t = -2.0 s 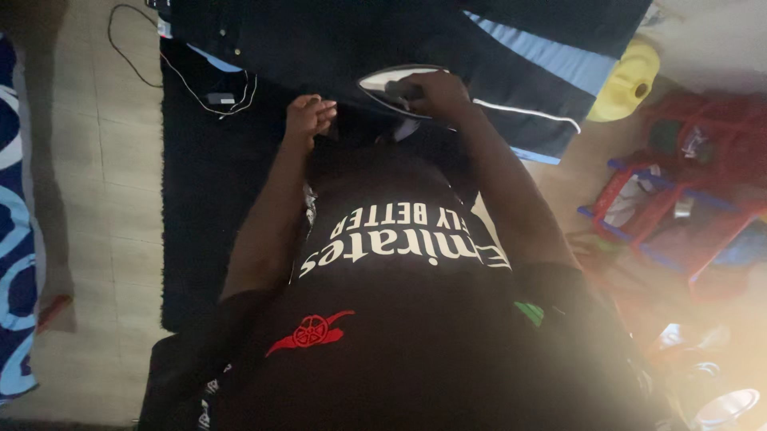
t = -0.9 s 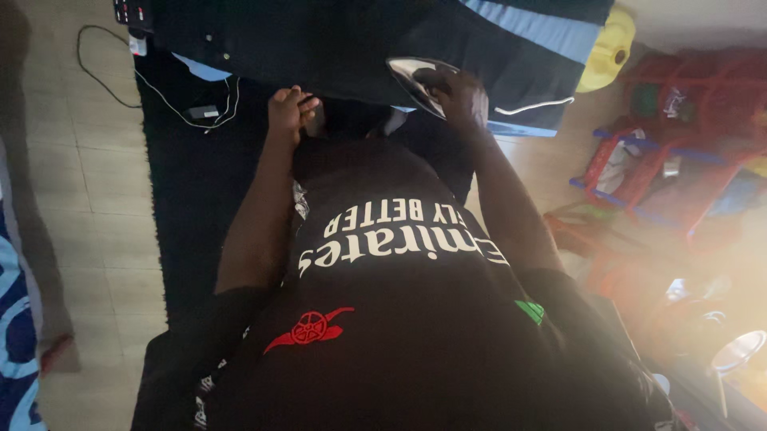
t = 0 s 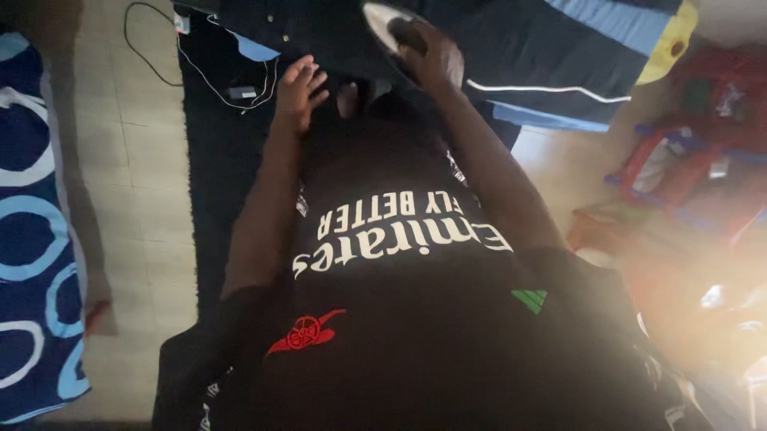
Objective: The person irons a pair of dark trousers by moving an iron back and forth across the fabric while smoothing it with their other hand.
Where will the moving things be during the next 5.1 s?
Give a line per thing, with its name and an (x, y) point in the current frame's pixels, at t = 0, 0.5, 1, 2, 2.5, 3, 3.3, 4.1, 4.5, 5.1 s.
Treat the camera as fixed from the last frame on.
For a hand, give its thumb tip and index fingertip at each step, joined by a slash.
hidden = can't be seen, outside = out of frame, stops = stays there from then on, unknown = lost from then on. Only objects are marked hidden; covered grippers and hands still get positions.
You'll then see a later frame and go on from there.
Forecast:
clothes iron with white cord: (400, 38) (390, 40) (390, 46) (409, 33) (448, 36) (454, 55) (462, 53) (455, 67) (456, 57) (486, 69)
left hand: (306, 66)/(310, 58) (308, 62)/(303, 57) (293, 49)/(278, 43) (312, 55)/(304, 46) (310, 56)/(302, 46) (305, 50)/(296, 42) (287, 42)/(283, 41) (363, 83)/(338, 37) (344, 84)/(326, 29) (347, 97)/(326, 42)
right hand: (403, 50)/(415, 22) (389, 54)/(398, 30) (394, 60)/(402, 31) (411, 44)/(423, 11) (450, 46)/(470, 22) (452, 65)/(472, 38) (462, 63)/(483, 42) (453, 78)/(467, 51) (454, 69)/(470, 49) (482, 74)/(504, 55)

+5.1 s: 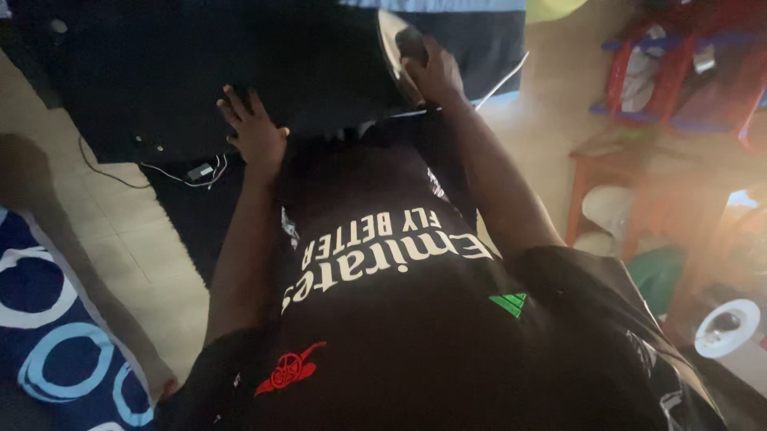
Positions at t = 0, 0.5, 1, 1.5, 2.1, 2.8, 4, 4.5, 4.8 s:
clothes iron with white cord: (409, 55) (428, 45) (430, 64) (404, 84) (357, 71) (379, 47) (487, 55) (494, 60) (495, 64)
left hand: (289, 131)/(248, 89) (288, 131)/(249, 89) (289, 128)/(252, 83) (280, 125)/(253, 91) (318, 126)/(301, 97) (320, 127)/(304, 96) (329, 127)/(309, 100) stops
right hand: (406, 61)/(421, 35) (425, 48)/(441, 39) (423, 75)/(427, 53) (392, 89)/(390, 75) (346, 86)/(353, 58) (375, 56)/(385, 27) (478, 54)/(491, 57) (490, 59)/(493, 59) (486, 61)/(496, 62)

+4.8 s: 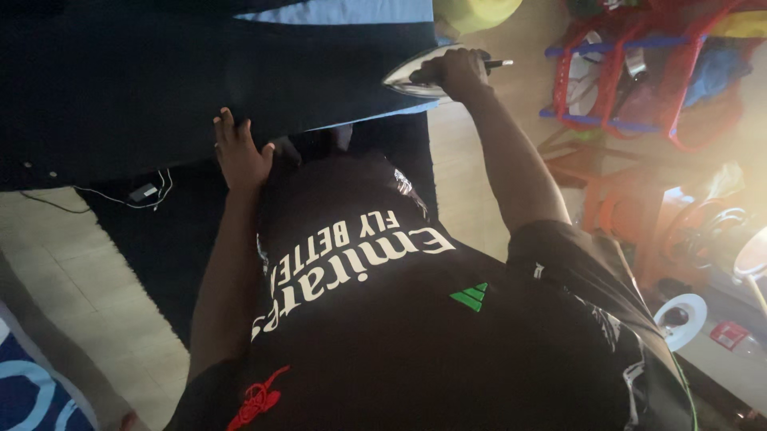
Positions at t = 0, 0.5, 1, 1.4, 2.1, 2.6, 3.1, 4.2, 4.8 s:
clothes iron with white cord: (430, 73) (400, 67) (421, 47) (435, 44) (375, 56) (412, 56) (418, 50) (370, 88) (372, 94)
left hand: (270, 146)/(244, 122) (271, 148)/(244, 122) (274, 150)/(246, 124) (273, 148)/(247, 123) (274, 150)/(251, 132) (272, 152)/(246, 134) (269, 152)/(245, 135) (218, 152)/(223, 147) (191, 149)/(199, 145)
right hand: (420, 71)/(432, 71) (412, 65)/(408, 65) (426, 44)/(432, 33) (434, 43)/(442, 39) (381, 57)/(381, 42) (415, 58)/(420, 41) (422, 54)/(428, 40) (360, 93)/(362, 85) (371, 105)/(374, 82)

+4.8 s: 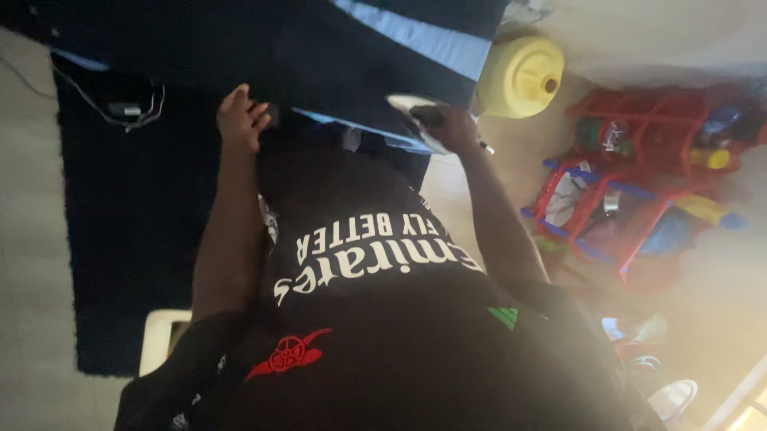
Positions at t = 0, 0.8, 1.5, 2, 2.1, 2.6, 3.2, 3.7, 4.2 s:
clothes iron with white cord: (428, 121) (407, 81) (422, 99) (398, 87) (396, 80) (342, 56) (340, 95) (341, 90) (345, 108)
left hand: (241, 87)/(246, 88) (215, 95)/(210, 97) (235, 91)/(232, 97) (243, 95)/(246, 99) (245, 100)/(246, 103) (243, 96)/(233, 93) (241, 89)/(239, 85) (239, 89)/(244, 85) (231, 88)/(234, 87)
right hand: (424, 129)/(433, 113) (408, 93)/(413, 79) (423, 113)/(427, 88) (399, 98)/(407, 73) (393, 89)/(396, 66) (340, 60)/(352, 33) (343, 106)/(343, 86) (340, 99)/(350, 74) (346, 119)/(350, 98)

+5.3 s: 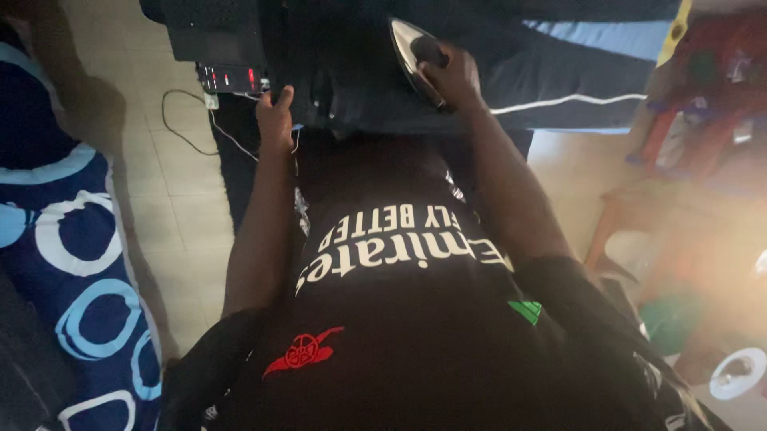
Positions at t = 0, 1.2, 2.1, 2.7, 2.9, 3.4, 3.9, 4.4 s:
clothes iron with white cord: (422, 59) (452, 55) (499, 58) (457, 76) (461, 75) stops
left hand: (289, 88)/(286, 92) (292, 97)/(277, 98) (289, 94)/(278, 98) (287, 89)/(272, 84) (291, 92)/(280, 84) (290, 91)/(281, 79) (288, 92)/(276, 81) (284, 91)/(274, 79)
right hand: (422, 66)/(434, 44) (453, 64)/(466, 38) (502, 59)/(516, 47) (460, 83)/(476, 61) (463, 81)/(478, 59) (463, 87)/(473, 67) (466, 81)/(485, 73) (464, 84)/(484, 71)

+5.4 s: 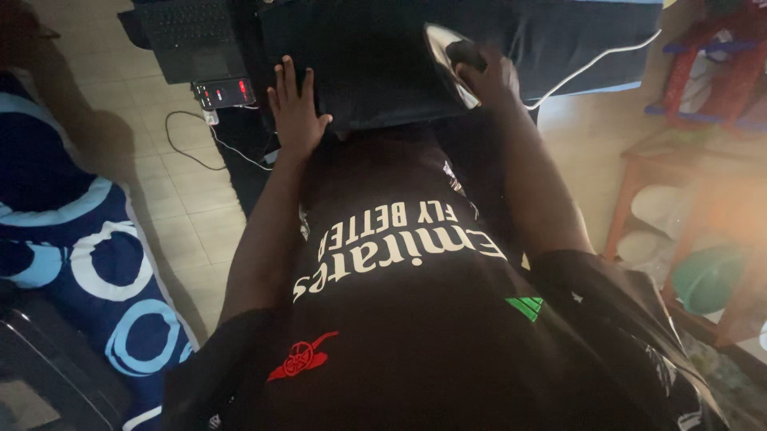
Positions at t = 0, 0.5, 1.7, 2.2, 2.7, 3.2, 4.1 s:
clothes iron with white cord: (458, 63) (435, 70) (348, 30) (346, 56) (365, 69) (377, 79) (419, 90)
left hand: (331, 120)/(307, 70) (328, 119)/(306, 73) (289, 86)/(288, 78) (290, 89)/(289, 81) (303, 88)/(288, 74) (331, 112)/(314, 59) (332, 115)/(313, 58)
right hand: (459, 69)/(474, 48) (438, 80)/(446, 60) (351, 42)/(353, 9) (355, 72)/(349, 46) (365, 80)/(363, 63) (377, 89)/(374, 69) (421, 98)/(418, 80)

